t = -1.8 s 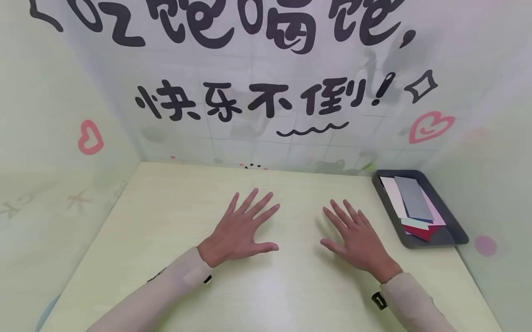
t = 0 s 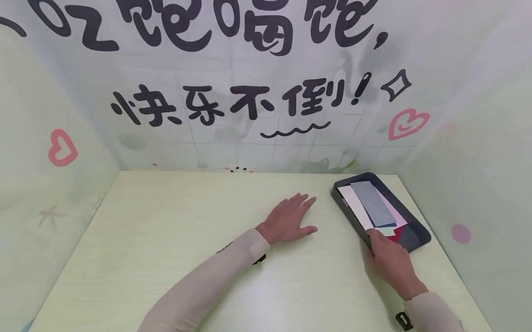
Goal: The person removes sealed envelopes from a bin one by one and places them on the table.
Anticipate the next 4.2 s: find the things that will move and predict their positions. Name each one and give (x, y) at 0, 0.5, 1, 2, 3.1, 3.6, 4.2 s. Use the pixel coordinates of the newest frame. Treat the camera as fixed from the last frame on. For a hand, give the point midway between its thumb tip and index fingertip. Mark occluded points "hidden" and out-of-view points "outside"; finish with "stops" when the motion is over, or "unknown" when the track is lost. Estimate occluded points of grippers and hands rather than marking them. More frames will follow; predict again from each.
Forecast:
dark gray tray: (381, 213) (357, 224) (341, 228) (272, 236) (262, 248) stops
gray envelope: (373, 204) (347, 214) (330, 218) (258, 229) (249, 240) stops
dark blue envelope: (385, 225) (366, 235) (351, 240) (287, 238) (281, 246) hidden hidden
cream white envelope: (356, 208) (331, 224) (316, 231) (254, 252) (246, 265) stops
mint green envelope: (386, 231) (364, 244) (351, 248) (293, 246) (284, 258) (282, 266) (282, 266)
left hand: (307, 213) (302, 203) (284, 209) (214, 243) (205, 257) stops
right hand: (362, 242) (344, 263) (333, 272) (293, 276) (282, 283) (271, 245) (248, 249)

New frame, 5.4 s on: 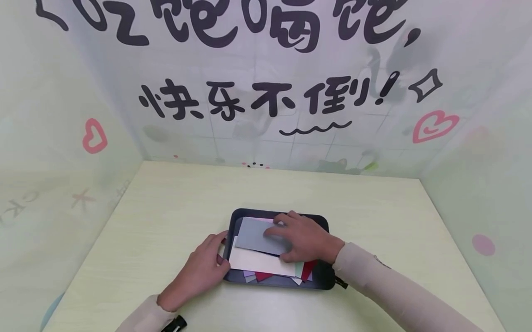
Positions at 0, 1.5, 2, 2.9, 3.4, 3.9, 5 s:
gray envelope: (266, 237) (319, 189) stops
right hand: (266, 244) (319, 194) (314, 193) (304, 198) (279, 218) (253, 242) (242, 252)

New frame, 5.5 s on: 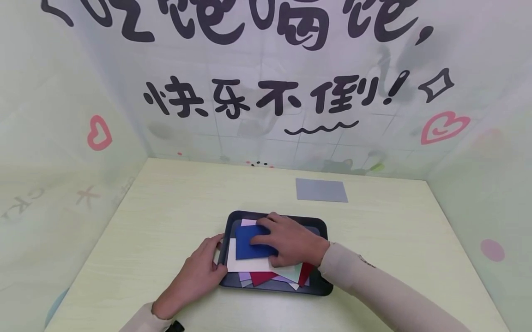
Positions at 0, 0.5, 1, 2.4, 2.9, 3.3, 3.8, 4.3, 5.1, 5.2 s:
dark blue envelope: (267, 243) (280, 231) (302, 216) (364, 193) (373, 194) (372, 196) stops
right hand: (252, 249) (268, 238) (291, 222) (355, 198) (365, 196) (361, 198) (359, 198) (328, 200) (261, 244) (256, 250)

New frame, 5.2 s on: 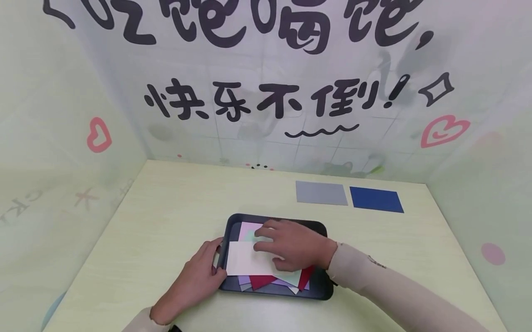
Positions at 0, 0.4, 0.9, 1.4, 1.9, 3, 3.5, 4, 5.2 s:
dark gray tray: (276, 256) (276, 257) (277, 257) (276, 257) (276, 257) (268, 256) (261, 259) (255, 260) (248, 258)
cream white envelope: (260, 258) (259, 259) (259, 259) (260, 260) (259, 254) (299, 221) (325, 212) (328, 220) (324, 222)
left hand: (216, 253) (217, 253) (217, 253) (217, 253) (217, 252) (208, 254) (202, 254) (195, 256) (189, 255)
right hand: (257, 253) (249, 269) (250, 272) (249, 269) (252, 261) (292, 228) (317, 217) (318, 225) (315, 228)

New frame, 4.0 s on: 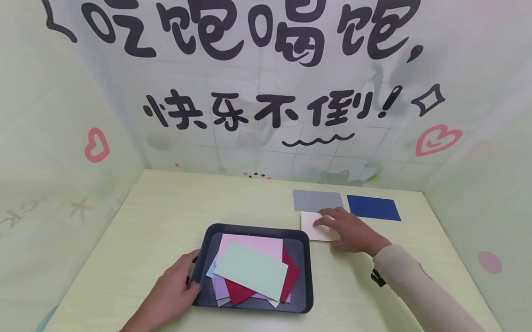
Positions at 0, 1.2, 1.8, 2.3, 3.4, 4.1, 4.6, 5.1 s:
mint green envelope: (251, 270) (251, 270) (251, 270) (251, 270) (251, 270) (239, 268) stops
left hand: (193, 264) (186, 264) (185, 264) (185, 265) (187, 257) stops
right hand: (316, 233) (312, 235) (307, 232) (289, 233) (253, 262) (234, 281) stops

